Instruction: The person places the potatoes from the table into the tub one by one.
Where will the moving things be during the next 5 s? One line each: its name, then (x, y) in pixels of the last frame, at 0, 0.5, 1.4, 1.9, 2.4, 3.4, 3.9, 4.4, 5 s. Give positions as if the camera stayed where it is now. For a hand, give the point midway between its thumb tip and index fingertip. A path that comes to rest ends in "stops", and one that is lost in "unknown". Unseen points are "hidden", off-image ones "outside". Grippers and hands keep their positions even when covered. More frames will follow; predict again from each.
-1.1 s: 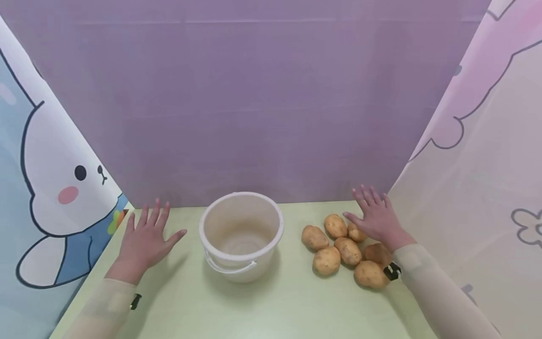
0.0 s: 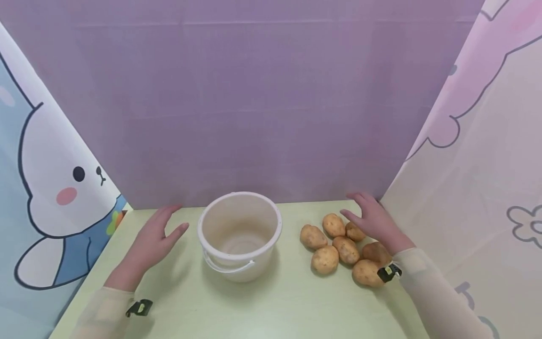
left hand: (182, 215) (200, 217) (216, 219) stops
right hand: (344, 204) (343, 208) (343, 213) (343, 213) (351, 220) (357, 252) (355, 269) (354, 277) (353, 277)

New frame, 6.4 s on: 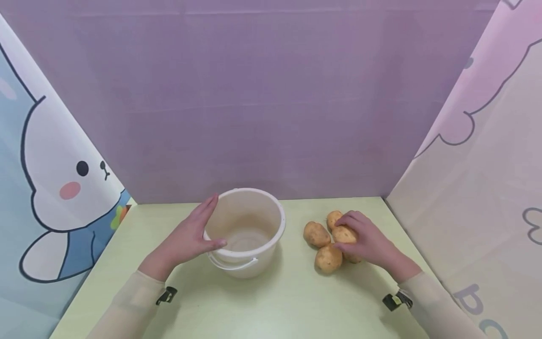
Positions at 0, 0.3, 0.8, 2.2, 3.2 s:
yellow-brown potato: (345, 235) (336, 227) (319, 212) (262, 193) (241, 199)
right hand: (334, 238) (323, 229) (306, 215) (249, 198) (229, 206)

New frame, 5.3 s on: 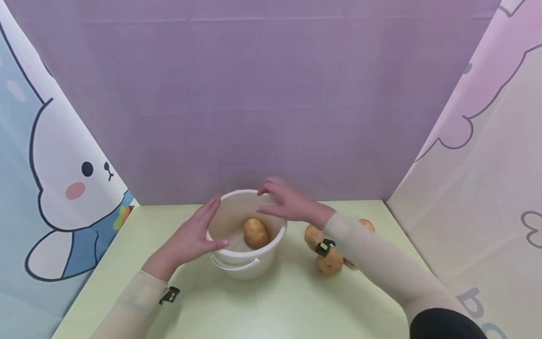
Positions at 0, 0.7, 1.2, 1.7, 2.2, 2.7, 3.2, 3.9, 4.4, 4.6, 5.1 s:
oblong brown potato: hidden (380, 252) (380, 252) (380, 252) (380, 252) (381, 251) (380, 250) (381, 246) (372, 235) (366, 230) (350, 220)
right hand: (256, 204) (324, 216) (356, 226) (372, 237) (378, 244) (376, 248) (373, 249) (373, 246) (363, 235) (357, 231) (343, 222)

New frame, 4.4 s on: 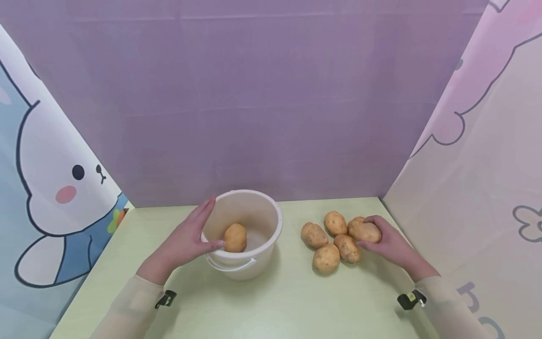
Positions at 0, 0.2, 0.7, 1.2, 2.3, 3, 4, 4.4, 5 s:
oblong brown potato: (367, 233) (361, 228) (345, 218) (327, 209) (284, 198) (263, 202) (249, 211) (248, 214) (257, 238)
right hand: (358, 233) (352, 229) (338, 220) (319, 212) (275, 204) (255, 207) (242, 214) (241, 218) (241, 219)

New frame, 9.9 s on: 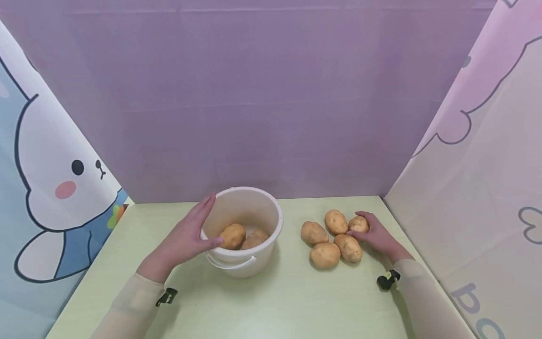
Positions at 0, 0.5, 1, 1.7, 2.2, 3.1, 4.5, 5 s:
round yellow potato: (359, 226) (359, 226) (360, 224) (359, 218) (352, 213) (336, 206) (299, 194) (285, 194)
right hand: (352, 222) (352, 222) (352, 221) (351, 214) (345, 211) (327, 204) (289, 194) (275, 196)

